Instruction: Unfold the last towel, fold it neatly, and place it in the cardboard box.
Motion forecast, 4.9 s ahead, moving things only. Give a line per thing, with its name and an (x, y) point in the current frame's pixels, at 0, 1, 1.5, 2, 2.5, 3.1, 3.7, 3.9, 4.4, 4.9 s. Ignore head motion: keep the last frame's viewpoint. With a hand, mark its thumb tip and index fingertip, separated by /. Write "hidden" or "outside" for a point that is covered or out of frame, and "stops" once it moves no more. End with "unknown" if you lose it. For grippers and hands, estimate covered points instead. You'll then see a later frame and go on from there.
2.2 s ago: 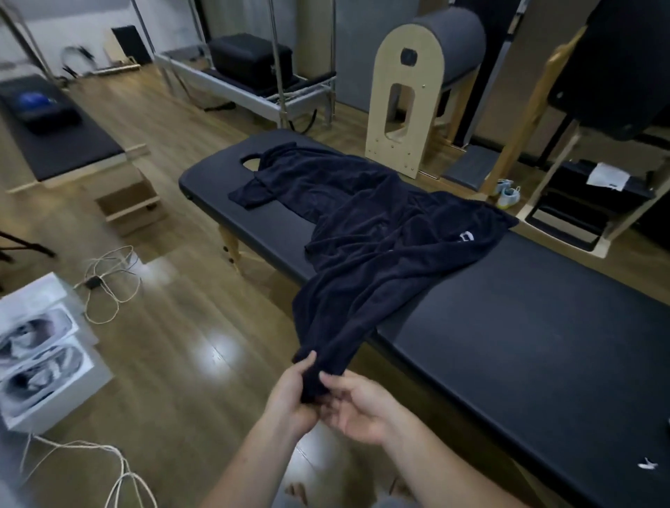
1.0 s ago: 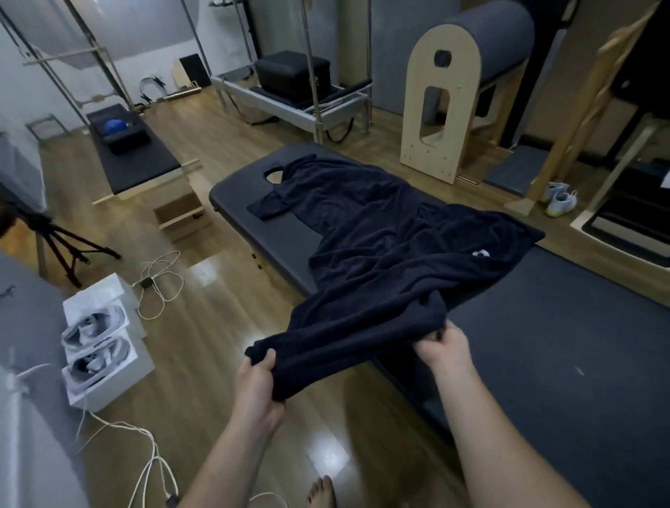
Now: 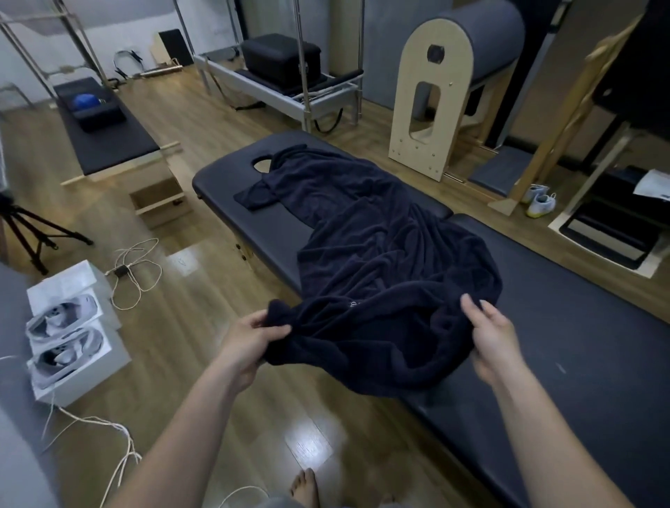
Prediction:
dark navy towel with white logo: (372, 262) (372, 248) (379, 238) (384, 245) (410, 270) (415, 258) (435, 268) (446, 269) (458, 258) (448, 236)
left hand: (292, 330)/(293, 314) (381, 309)/(384, 286) (391, 306)/(408, 288) (362, 130)/(376, 120) (437, 214)/(450, 208) (546, 376)/(549, 369) (520, 355)/(522, 362) (533, 347)/(548, 355) (585, 368)/(573, 368) (549, 359)/(562, 357)
right hand: (458, 292)/(458, 290) (390, 309)/(375, 297) (405, 300)/(414, 292) (505, 351)/(492, 346) (657, 393)/(640, 377) (578, 385)/(579, 368) outside outside outside outside

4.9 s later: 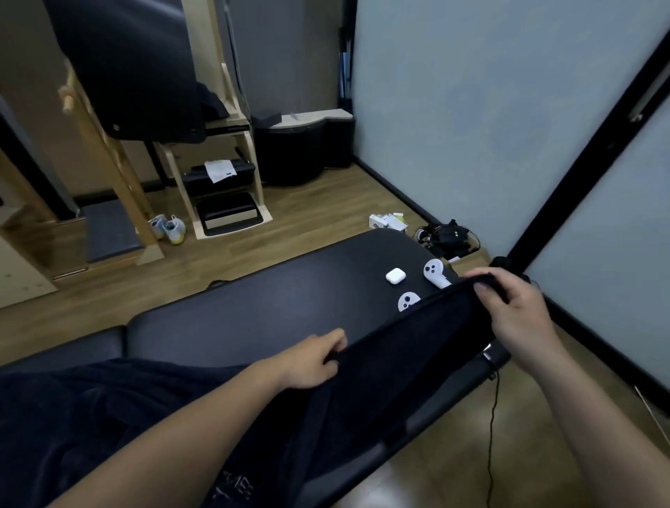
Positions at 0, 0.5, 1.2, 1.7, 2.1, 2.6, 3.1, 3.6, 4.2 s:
dark navy towel with white logo: (167, 403) (205, 433) (132, 413) (97, 439) outside (123, 484) outside (115, 494) outside
left hand: (334, 365)/(338, 357) (236, 357)/(244, 356) (99, 389)/(110, 388) outside/(17, 415) outside (107, 502)/(121, 464) outside outside outside
right hand: (477, 281)/(462, 277) (450, 254)/(436, 249) (451, 204)/(440, 203) (404, 179)/(396, 184) (366, 145)/(360, 145) (312, 344)/(320, 351) (200, 442)/(197, 444) (250, 334)/(246, 339) (265, 373)/(261, 366)

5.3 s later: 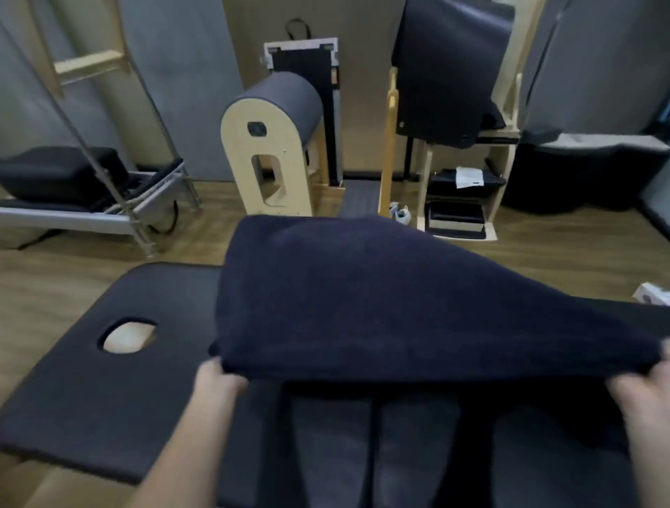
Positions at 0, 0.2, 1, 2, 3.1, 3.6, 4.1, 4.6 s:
dark navy towel with white logo: (409, 381) (420, 379) (395, 339) (355, 349) (272, 398) (227, 394) (221, 393) (269, 385)

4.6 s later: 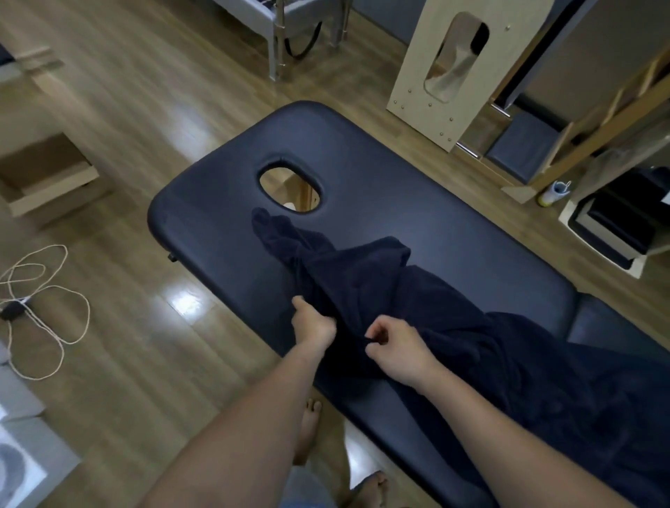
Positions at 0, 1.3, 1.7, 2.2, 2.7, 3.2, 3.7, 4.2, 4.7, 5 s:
dark navy towel with white logo: (497, 377) (401, 389) (404, 383) (427, 392) (510, 433) outside outside (424, 443) (304, 351) (299, 279)
left hand: (331, 315)/(311, 301) (304, 270)/(300, 291) (323, 287)/(313, 282) (193, 262)/(203, 251) (393, 321)/(401, 318) outside (333, 387)/(313, 327) (282, 333)/(295, 335) outside (208, 118)/(217, 136)
right hand: (368, 348)/(367, 344) (326, 269)/(327, 270) (337, 288)/(316, 296) (404, 289)/(408, 294) (432, 315)/(423, 325) outside outside outside (104, 377)/(111, 353) (103, 291)/(95, 279)

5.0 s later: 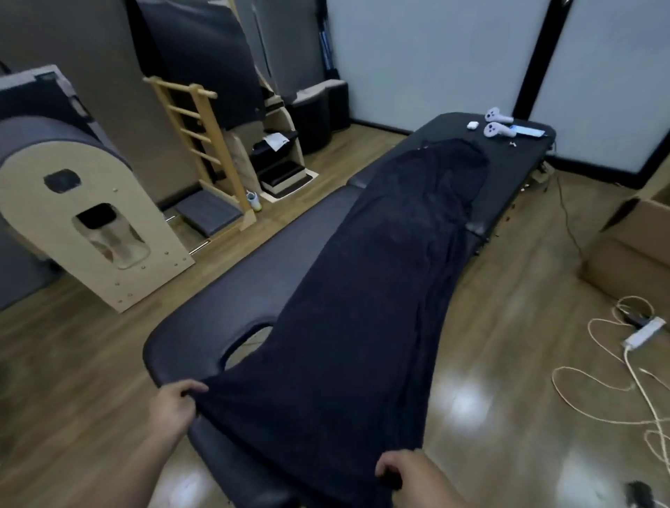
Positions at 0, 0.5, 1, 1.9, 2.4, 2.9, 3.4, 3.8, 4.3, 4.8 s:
dark navy towel with white logo: (372, 288) (269, 276) (241, 322) (188, 329) (171, 342) (150, 351) (155, 353) (131, 337) (198, 301) (291, 289)
left hand: (182, 407)/(209, 394) (109, 271)/(123, 244) (64, 402)/(84, 400) (39, 411)/(43, 412) (25, 412)/(30, 413) (11, 414)/(23, 412) outside/(2, 431) (34, 393)/(16, 400) (138, 288)/(138, 291) (224, 275)/(231, 273)
right hand: (386, 489)/(377, 493) (332, 415)/(320, 384) outside outside outside outside outside outside (234, 423)/(240, 415) (336, 365)/(337, 362)

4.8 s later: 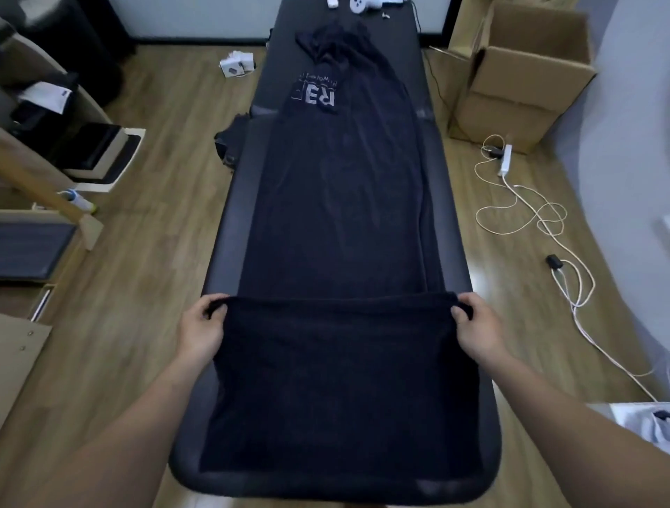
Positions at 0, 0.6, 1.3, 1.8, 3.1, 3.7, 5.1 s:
dark navy towel with white logo: (340, 267) (334, 269) (324, 273) (318, 344) (301, 377) (323, 380) (354, 238)
left hand: (223, 307)/(230, 298) (260, 501)/(251, 417) (193, 404)/(204, 406) outside outside (181, 496)/(186, 488) (272, 275)/(253, 265)
right hand: (455, 309)/(452, 306) (408, 465)/(411, 420) (474, 425)/(461, 415) outside outside outside (411, 276)/(421, 256)

